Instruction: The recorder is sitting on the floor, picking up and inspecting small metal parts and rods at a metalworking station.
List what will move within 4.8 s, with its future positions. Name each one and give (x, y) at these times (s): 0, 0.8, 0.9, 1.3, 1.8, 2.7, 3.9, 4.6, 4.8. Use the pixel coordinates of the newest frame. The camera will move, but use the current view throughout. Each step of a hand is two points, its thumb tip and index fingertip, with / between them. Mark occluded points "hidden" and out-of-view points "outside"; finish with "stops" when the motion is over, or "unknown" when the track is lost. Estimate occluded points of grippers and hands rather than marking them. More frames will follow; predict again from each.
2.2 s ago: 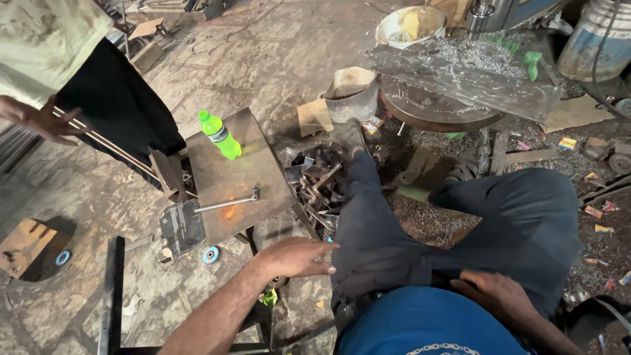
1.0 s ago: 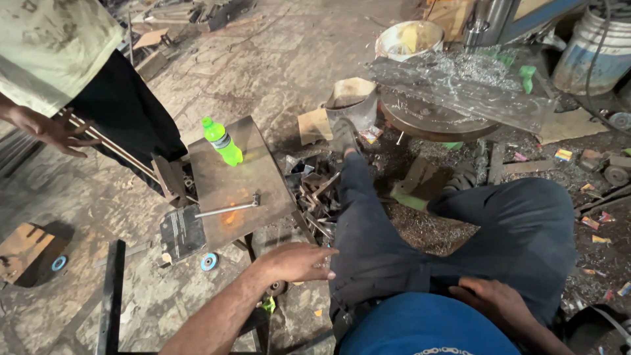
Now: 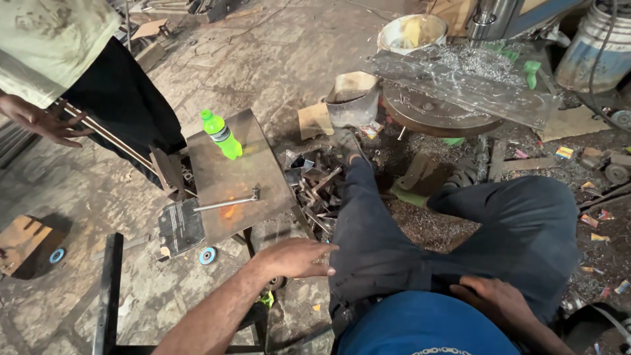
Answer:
right hand: (456, 292)/(462, 286) (456, 291)/(467, 290) (455, 291)/(465, 289) (458, 293)/(464, 275) (457, 291)/(463, 287) (456, 290)/(467, 289) (456, 291)/(464, 287) (476, 291)/(463, 274) (461, 292)/(458, 276)

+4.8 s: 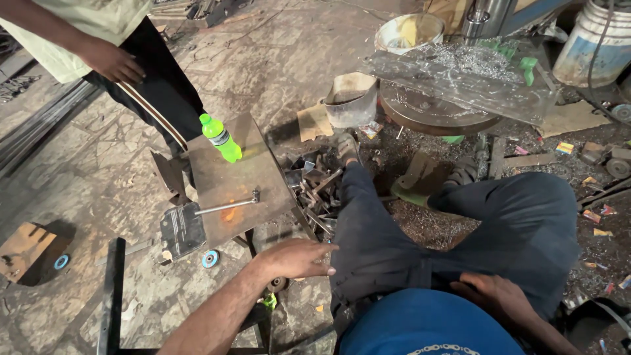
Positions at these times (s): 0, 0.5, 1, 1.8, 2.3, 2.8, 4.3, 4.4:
right hand: (463, 291)/(460, 276) (472, 294)/(464, 275) (462, 293)/(462, 279) (475, 296)/(466, 275) (467, 296)/(464, 276) (460, 293)/(465, 284) (471, 295)/(464, 276) (475, 295)/(467, 278)

